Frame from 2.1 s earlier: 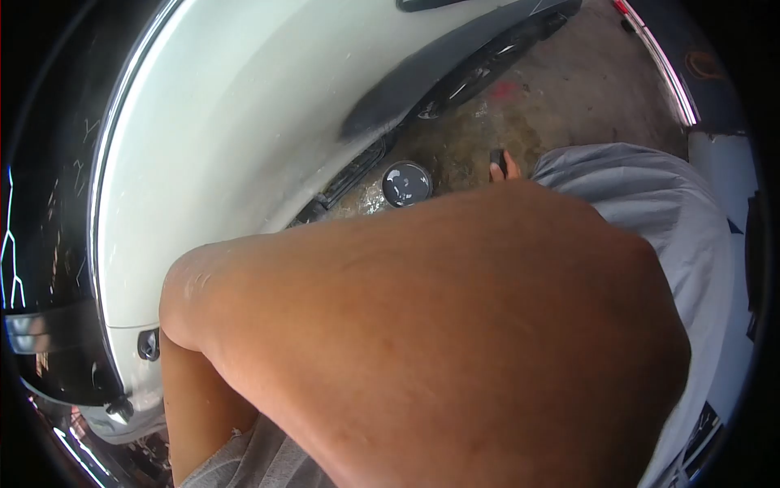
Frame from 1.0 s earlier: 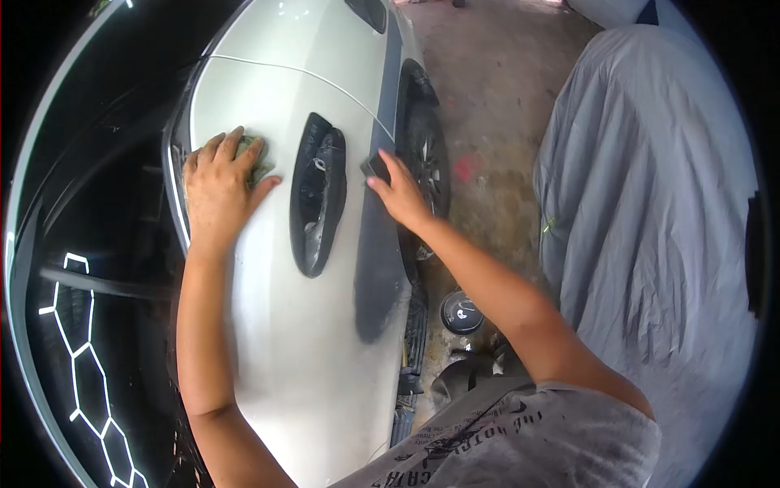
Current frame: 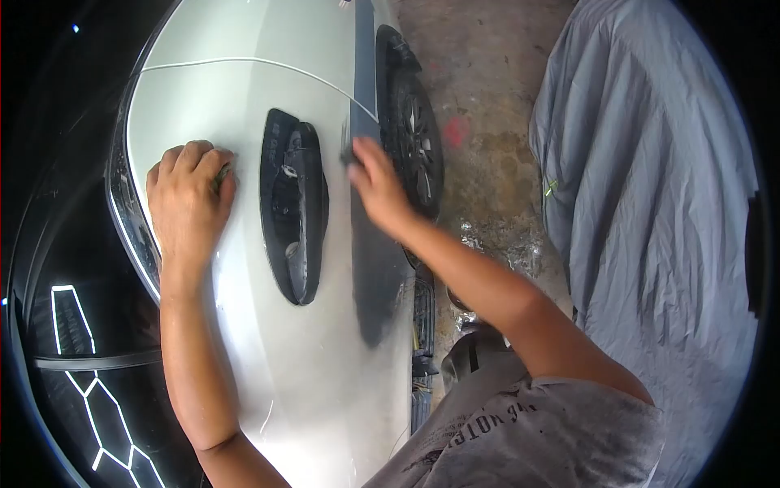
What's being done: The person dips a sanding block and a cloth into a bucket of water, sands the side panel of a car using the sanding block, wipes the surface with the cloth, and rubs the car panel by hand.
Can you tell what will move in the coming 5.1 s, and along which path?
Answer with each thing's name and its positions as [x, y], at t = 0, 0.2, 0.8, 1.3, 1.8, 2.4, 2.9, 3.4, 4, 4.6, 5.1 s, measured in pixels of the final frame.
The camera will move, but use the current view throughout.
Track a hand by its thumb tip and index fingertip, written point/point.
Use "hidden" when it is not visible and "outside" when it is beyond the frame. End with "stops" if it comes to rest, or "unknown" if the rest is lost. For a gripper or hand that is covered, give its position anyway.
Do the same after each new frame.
black sanding block: [352, 160] [351, 153] [355, 181] [352, 114] [351, 108] [354, 197] [354, 186] [352, 164] [360, 113] [363, 123] [358, 146]
right hand: [352, 174]/[357, 145] [351, 174]/[356, 143] [357, 188]/[358, 159] [349, 137]/[359, 113] [342, 122]/[358, 105] [343, 188]/[361, 166] [344, 184]/[362, 163] [342, 162]/[359, 139] [358, 139]/[363, 112] [362, 145]/[366, 118] [360, 170]/[362, 142]

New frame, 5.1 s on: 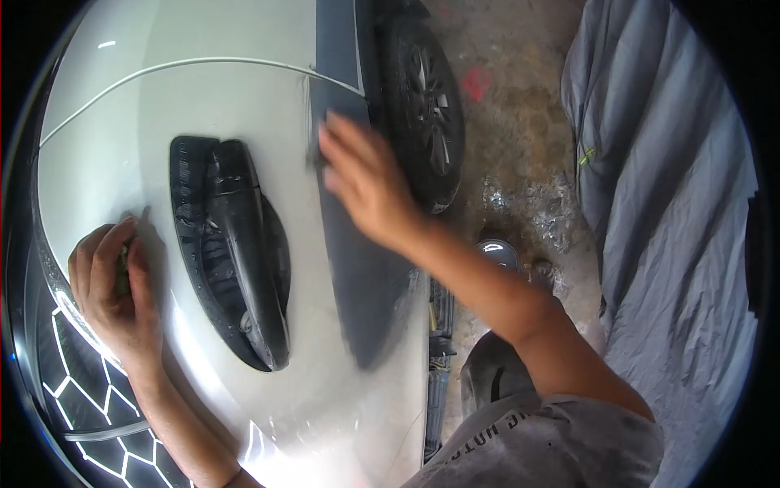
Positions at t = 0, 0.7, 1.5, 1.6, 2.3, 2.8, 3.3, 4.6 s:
green cloth: [123, 266] [122, 265] [123, 264] [123, 264] [123, 264] [124, 264] [125, 267] [198, 400]
black sanding block: [322, 149] [331, 218] [329, 239] [336, 262] [315, 87] [315, 123] [325, 86] [484, 307]
left hand: [129, 249]/[125, 223] [133, 243]/[128, 220] [131, 246]/[126, 222] [131, 246]/[126, 223] [129, 250]/[123, 221] [128, 250]/[123, 221] [126, 250]/[122, 223] [220, 375]/[208, 377]
right hand: [331, 184]/[327, 144] [344, 233]/[332, 198] [337, 260]/[328, 219] [341, 278]/[331, 240] [315, 118]/[322, 76] [317, 134]/[318, 93] [319, 101]/[331, 70] [481, 317]/[493, 293]

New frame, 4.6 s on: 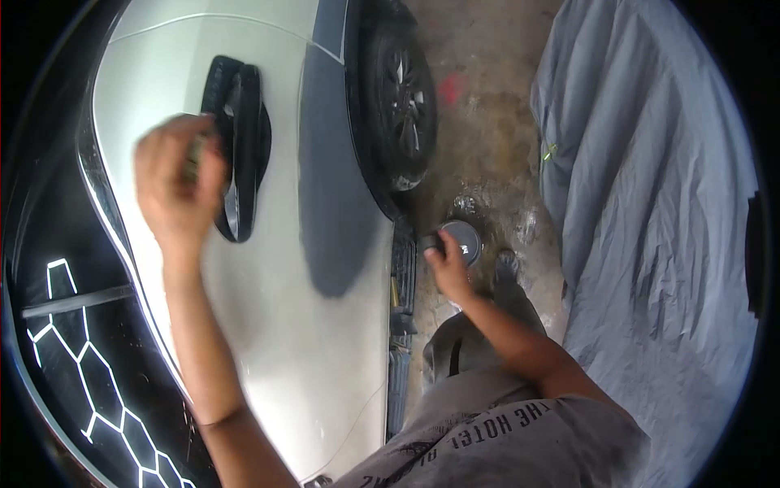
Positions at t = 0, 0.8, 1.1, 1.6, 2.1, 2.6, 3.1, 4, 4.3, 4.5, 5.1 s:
green cloth: [193, 157] [452, 249] [463, 261] [351, 98] [340, 208] [263, 309] [215, 298] [216, 286] stops
black sanding block: [431, 245] [490, 308] [491, 308] [522, 256] [492, 259] [350, 224] [326, 218] [345, 244] [341, 290] [358, 224] [371, 225]
left hand: [214, 146]/[212, 131] [467, 254]/[463, 251] [461, 258]/[465, 251] [332, 116]/[355, 89] [332, 246]/[334, 216] [249, 346]/[257, 324] [215, 322]/[205, 294] [216, 309]/[201, 284] stops
right hand: [428, 253]/[440, 234] [488, 299]/[489, 298] [488, 297]/[491, 296] [516, 247]/[521, 238] [483, 255]/[488, 242] [341, 232]/[355, 205] [320, 229]/[330, 205] [340, 249]/[348, 228] [334, 286]/[343, 264] [351, 235]/[362, 218] [361, 239]/[371, 223]

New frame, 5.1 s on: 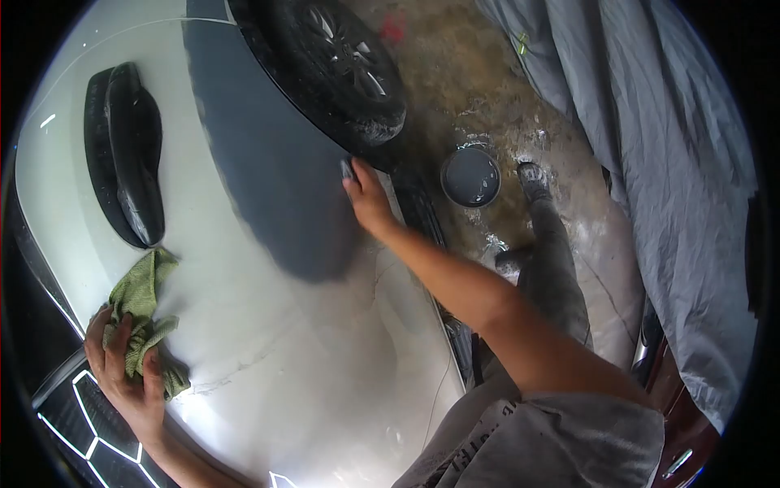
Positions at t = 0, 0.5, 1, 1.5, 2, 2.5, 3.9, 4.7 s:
green cloth: [140, 317] [140, 316] [140, 317] [141, 314] [141, 316] [141, 316] [140, 314] [132, 340]
black sanding block: [349, 173] [355, 187] [353, 239] [349, 265] [337, 229] [323, 173] [279, 135] [347, 246]
right hand: [343, 195]/[349, 171] [350, 207]/[353, 185] [353, 245]/[356, 219] [348, 260]/[353, 230] [335, 226]/[336, 199] [321, 195]/[321, 167] [277, 160]/[276, 127] [347, 252]/[346, 225]

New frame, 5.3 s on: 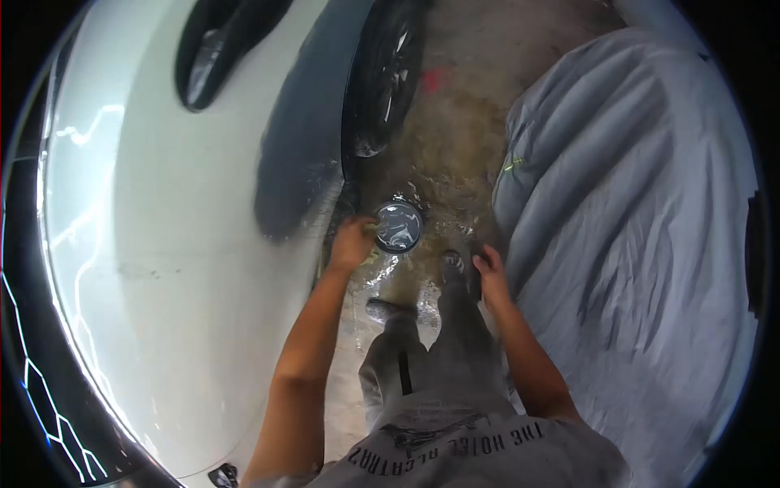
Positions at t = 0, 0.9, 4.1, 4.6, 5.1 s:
green cloth: [368, 227] [399, 229] stops
black sanding block: [479, 271] [489, 240] hidden hidden hidden
left hand: [370, 233]/[370, 221] [430, 362]/[432, 365] unknown
right hand: [474, 256]/[480, 245] [469, 222]/[469, 209] unknown

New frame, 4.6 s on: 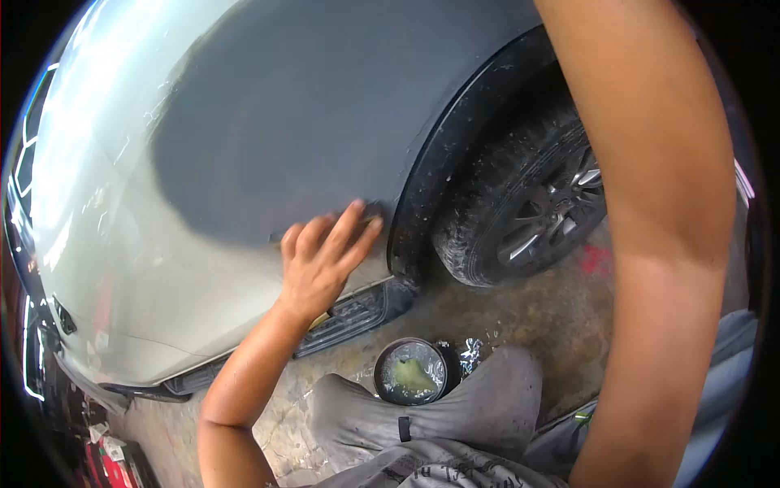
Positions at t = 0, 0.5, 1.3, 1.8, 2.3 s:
black sanding block: hidden hidden [477, 288] [527, 294] [511, 282]

